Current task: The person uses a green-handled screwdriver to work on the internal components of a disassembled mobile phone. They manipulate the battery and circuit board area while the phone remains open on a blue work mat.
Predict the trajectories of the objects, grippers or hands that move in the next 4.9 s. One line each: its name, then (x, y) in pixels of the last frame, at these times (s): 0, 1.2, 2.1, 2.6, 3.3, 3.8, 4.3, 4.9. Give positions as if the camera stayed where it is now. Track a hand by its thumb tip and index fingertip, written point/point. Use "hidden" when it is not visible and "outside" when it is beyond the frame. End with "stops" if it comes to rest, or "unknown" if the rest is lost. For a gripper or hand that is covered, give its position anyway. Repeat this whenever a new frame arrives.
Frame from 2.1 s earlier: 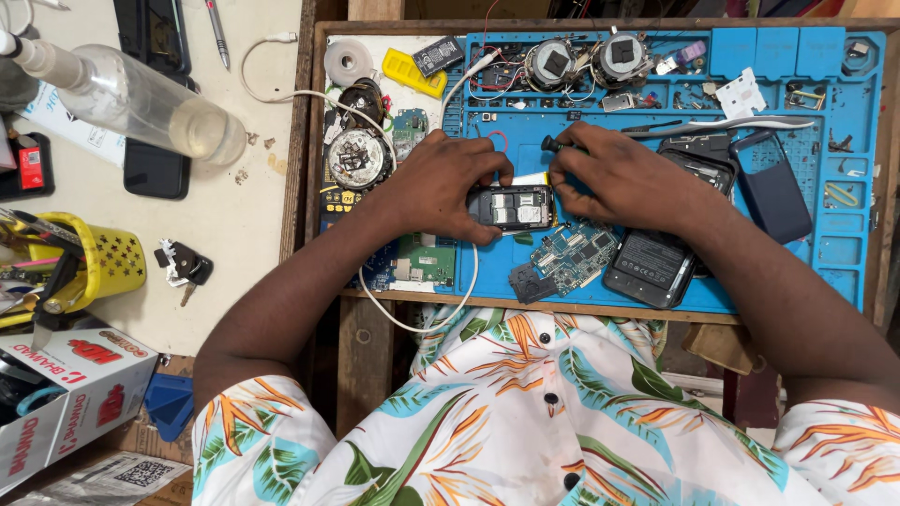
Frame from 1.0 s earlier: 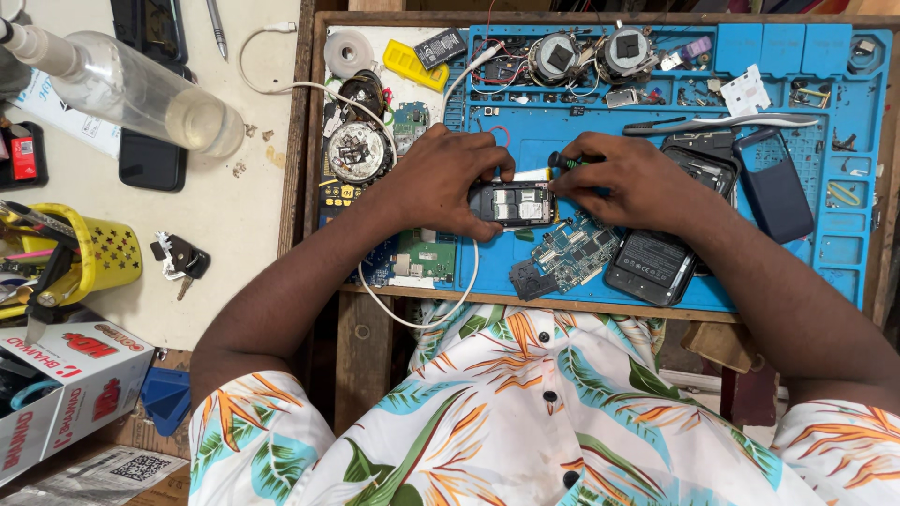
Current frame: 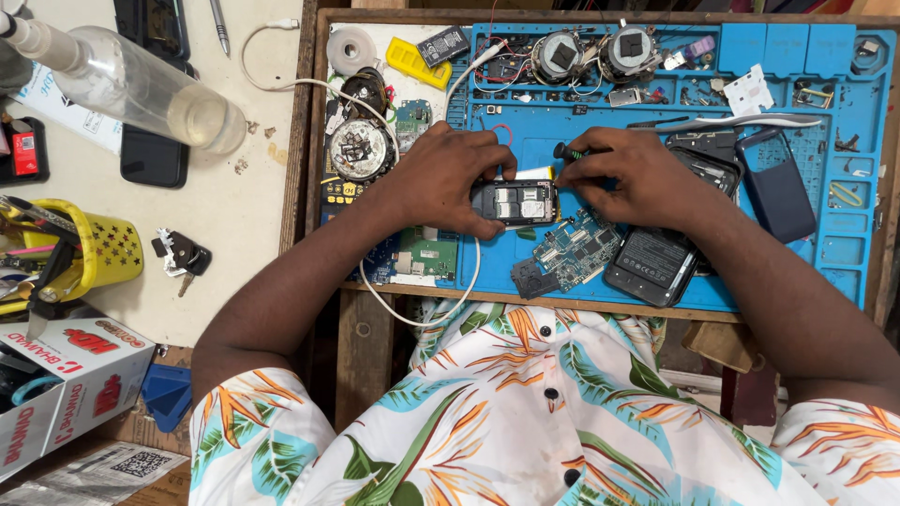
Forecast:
green-handled screwdriver: (577, 156) (603, 142) (579, 156) (577, 152) (580, 154) (575, 156) (567, 168) (569, 162)
right hand: (579, 191)/(562, 184) (602, 169)/(615, 110) (575, 177)/(600, 125) (573, 171)/(597, 123) (570, 173)/(592, 130) (574, 184)/(598, 145) (573, 182)/(589, 145) (566, 185)/(588, 147)

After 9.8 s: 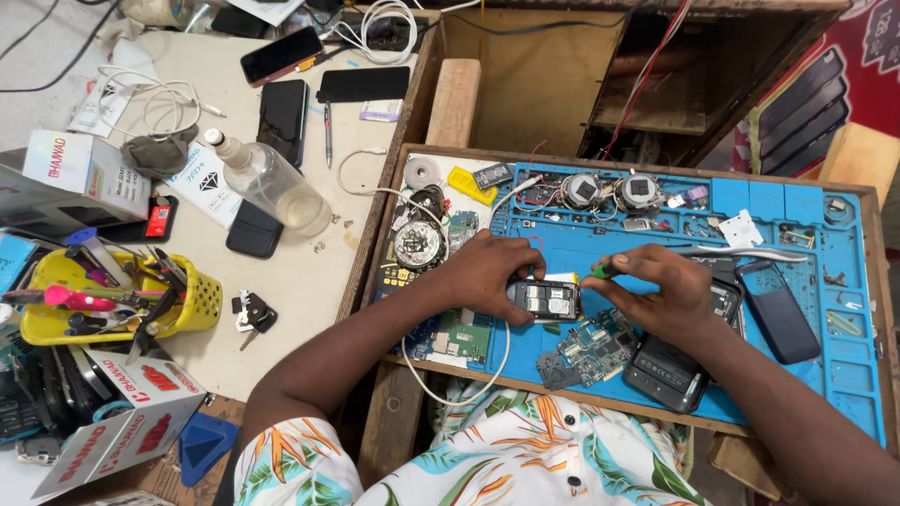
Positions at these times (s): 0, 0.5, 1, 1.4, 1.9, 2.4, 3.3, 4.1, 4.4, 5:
right hand: (588, 287)/(610, 255) (589, 297)/(604, 261) (588, 288)/(607, 259) (591, 287)/(618, 258) (585, 290)/(610, 260) (591, 299)/(610, 260) (592, 291)/(621, 261) stops

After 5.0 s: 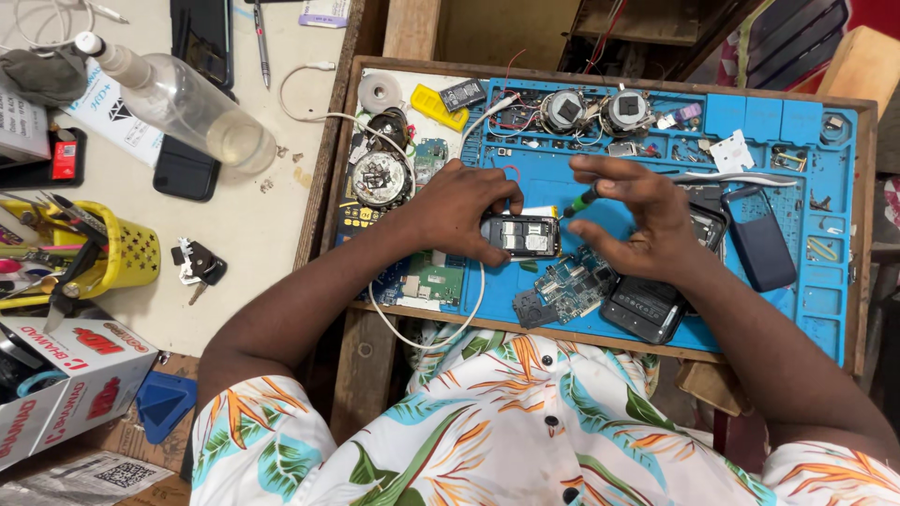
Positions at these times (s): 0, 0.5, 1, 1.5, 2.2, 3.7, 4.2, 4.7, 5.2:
right hand: (578, 228)/(607, 191) (576, 215)/(610, 181) (576, 236)/(613, 190) (570, 225)/(600, 191) (574, 214)/(603, 175) (570, 215)/(604, 177) (569, 217)/(597, 184) (561, 222)/(577, 186) (556, 229)/(579, 179)

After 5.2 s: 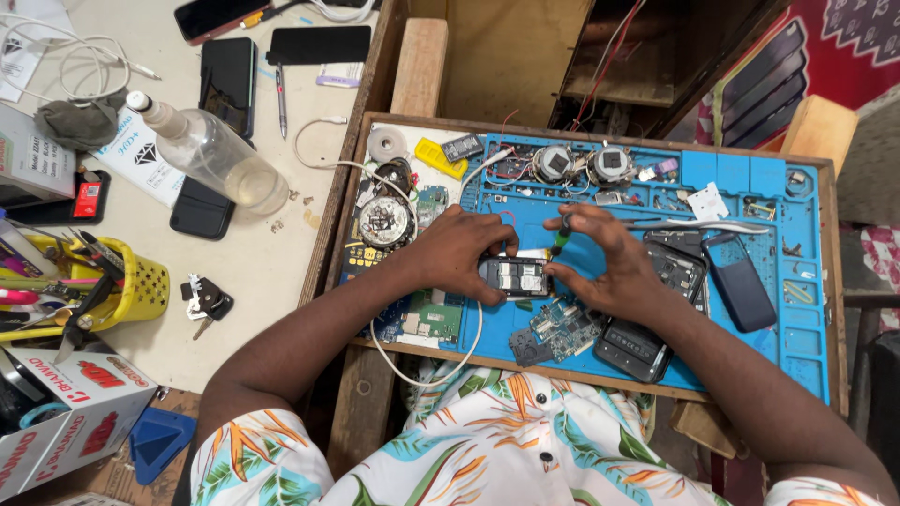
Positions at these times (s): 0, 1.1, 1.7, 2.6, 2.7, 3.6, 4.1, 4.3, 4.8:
right hand: (552, 268)/(573, 222) (549, 268)/(569, 234) (551, 263)/(572, 228) (569, 252)/(577, 218) (569, 250)/(578, 217) (563, 256)/(572, 222) (563, 260)/(582, 222) (571, 258)/(581, 216) (557, 270)/(576, 233)

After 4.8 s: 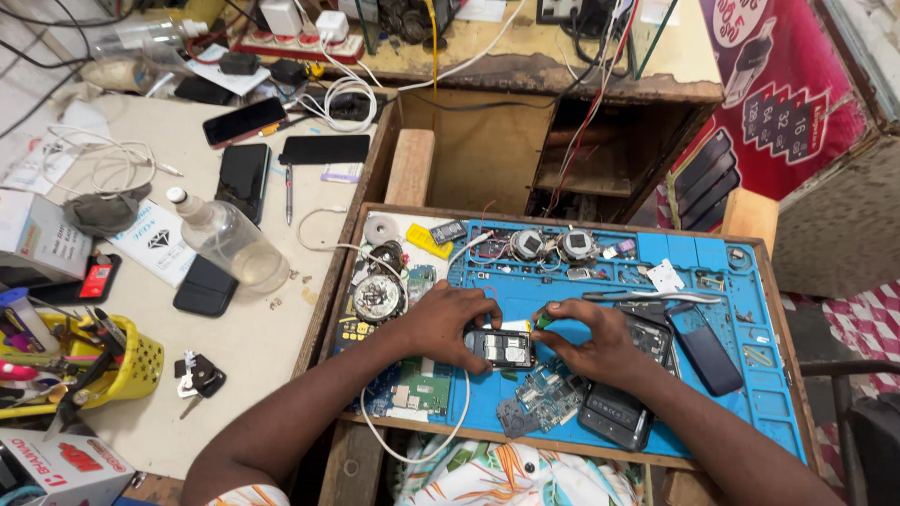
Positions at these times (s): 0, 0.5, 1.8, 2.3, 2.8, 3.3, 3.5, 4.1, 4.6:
green-handled screwdriver: (543, 320) (553, 305) (557, 307) (563, 308) (565, 301) (570, 291) (570, 290) (573, 293) (575, 296)
small opened black mobile phone: (498, 347) (500, 344) (521, 345) (523, 342) (520, 346) (525, 333) stops
left hand: (478, 373)/(491, 327) (479, 371)/(493, 325) (514, 371)/(511, 331) (519, 368)/(516, 323) (506, 379)/(513, 327) (515, 363)/(514, 318) stops
right hand: (537, 340)/(551, 305) (547, 328)/(566, 284) (547, 326)/(564, 287) (558, 320)/(571, 284) (559, 319)/(573, 276) (568, 305)/(581, 269) (570, 303)/(582, 265) (568, 305)/(585, 269) (569, 309)/(589, 278)

